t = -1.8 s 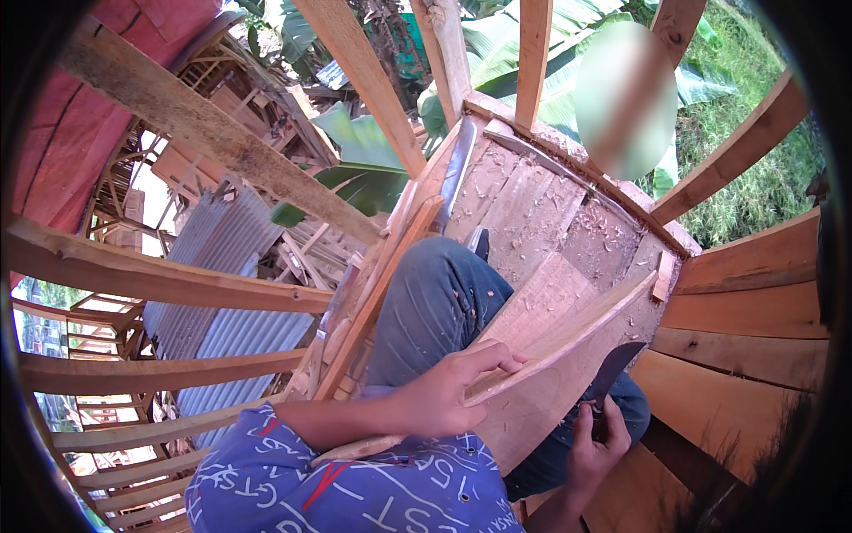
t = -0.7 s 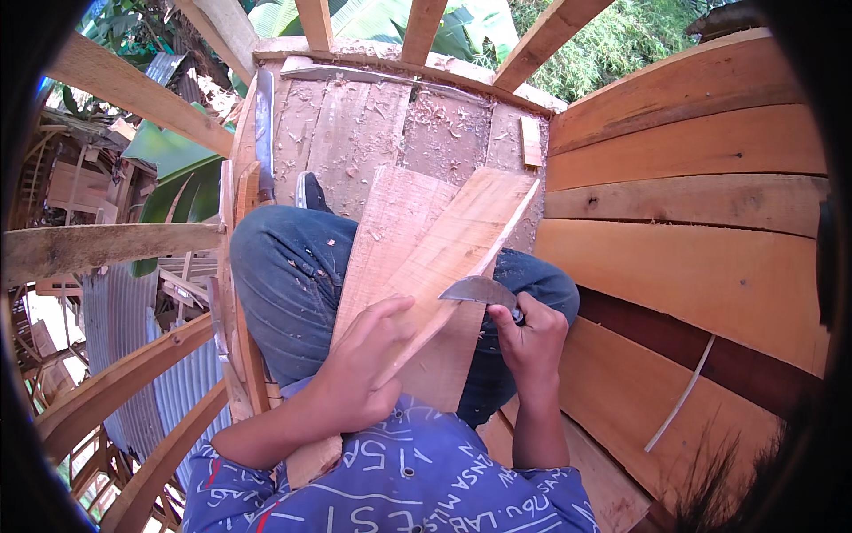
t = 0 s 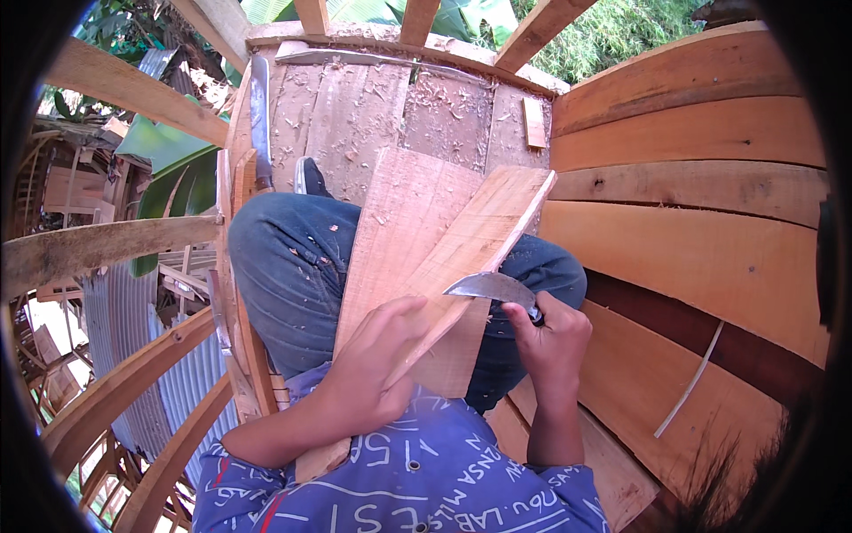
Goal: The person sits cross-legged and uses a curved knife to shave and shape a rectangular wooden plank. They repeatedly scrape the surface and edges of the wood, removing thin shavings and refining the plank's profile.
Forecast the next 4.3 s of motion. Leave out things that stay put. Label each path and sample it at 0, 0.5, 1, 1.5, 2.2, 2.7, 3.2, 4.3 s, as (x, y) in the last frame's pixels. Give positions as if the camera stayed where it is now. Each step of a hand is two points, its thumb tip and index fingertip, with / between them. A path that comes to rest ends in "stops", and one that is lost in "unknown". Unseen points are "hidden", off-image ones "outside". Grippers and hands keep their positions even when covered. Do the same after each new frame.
narrow wooden plank: (442, 289) (444, 291) (443, 289) (444, 296) (450, 291) (447, 288) (453, 286) (427, 272)
curved knife: (506, 290) (499, 294) (507, 281) (582, 248) (503, 289) (555, 240) (491, 282) (430, 256)
left hand: (398, 374)/(424, 328) (401, 376)/(424, 331) (397, 372)/(425, 327) (396, 377)/(424, 332) (399, 378)/(428, 334) (395, 378)/(422, 333) (396, 375)/(427, 331) (369, 377)/(386, 323)
right hand: (512, 293)/(545, 318) (494, 310)/(528, 329) (496, 293)/(535, 314) (565, 258)/(579, 297) (514, 297)/(545, 325) (541, 263)/(559, 299) (507, 279)/(537, 305) (460, 259)/(482, 274)

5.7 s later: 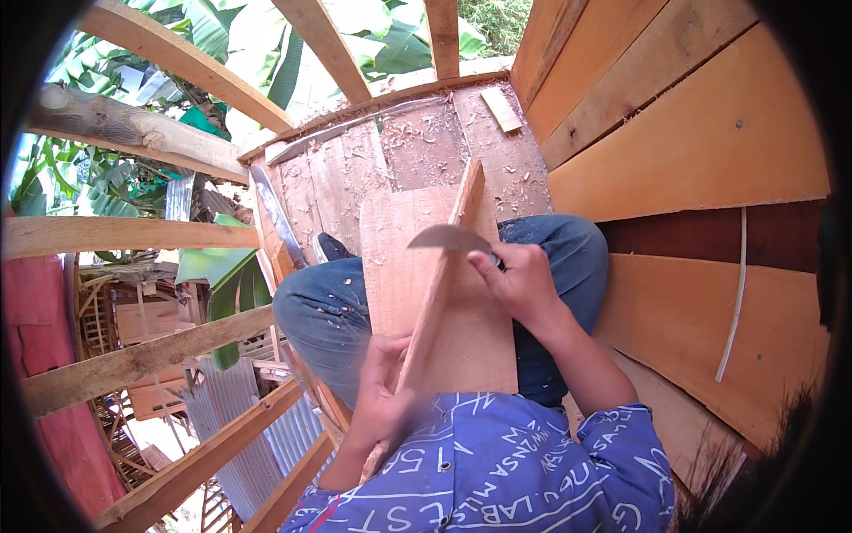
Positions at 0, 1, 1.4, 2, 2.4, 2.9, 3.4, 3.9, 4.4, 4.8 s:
narrow wooden plank: (431, 300) (434, 297) (437, 299) (439, 302) (438, 300) (426, 299) (437, 303) (446, 310) (450, 306) (457, 303)
curved knife: (462, 241) (470, 218) (462, 246) (468, 237) (466, 267) (447, 244) (454, 250) (454, 282) (494, 236) (571, 181)
left hand: (412, 392)/(411, 344) (407, 391)/(411, 339) (410, 393)/(413, 342) (425, 390)/(417, 341) (415, 394)/(415, 343) (401, 389)/(400, 339) (414, 393)/(415, 344) (426, 391)/(425, 342) (431, 393)/(428, 345) (432, 398)/(430, 350)
right hand: (460, 265)/(484, 267) (466, 244)/(490, 250) (461, 265)/(484, 266) (480, 244)/(502, 251) (470, 270)/(500, 279) (447, 260)/(486, 267) (468, 250)/(502, 263) (475, 268)/(516, 275) (495, 261)/(532, 268) (567, 207)/(583, 242)

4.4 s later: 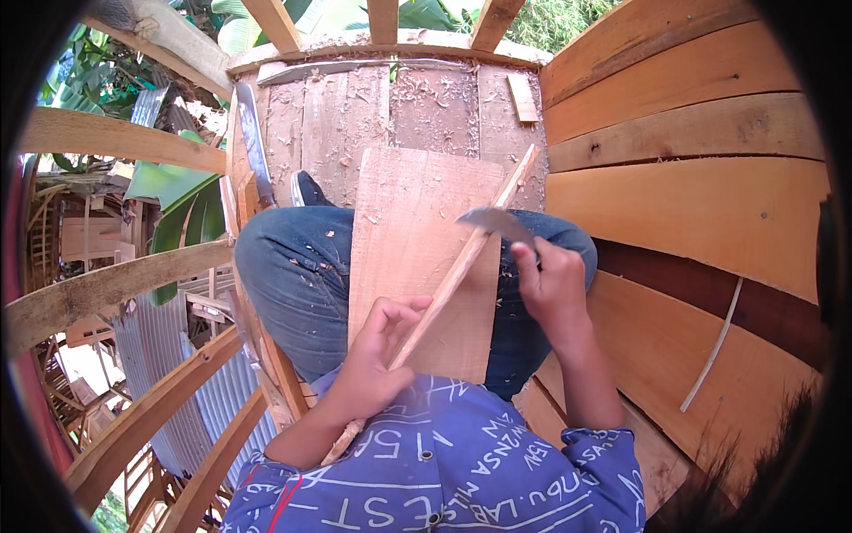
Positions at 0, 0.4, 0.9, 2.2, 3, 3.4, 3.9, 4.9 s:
narrow wooden plank: (446, 288) (452, 286) (443, 282) (416, 263) (422, 263) stops
curved knife: (505, 225) (591, 194) (535, 221) (481, 239) (509, 223) (515, 207) (481, 248) (565, 171)
left hand: (408, 379)/(416, 327) (408, 384)/(416, 333) (400, 369)/(409, 326) (390, 362)/(399, 326) (392, 361)/(405, 323) (391, 360)/(406, 321) (386, 360)/(401, 319) (393, 359)/(402, 322)
right hand: (503, 252)/(532, 267) (581, 218)/(583, 254) (519, 258)/(533, 265) (500, 240)/(524, 259) (504, 246)/(530, 265) (508, 224)/(529, 245) (493, 236)/(507, 250) (564, 182)/(553, 226)

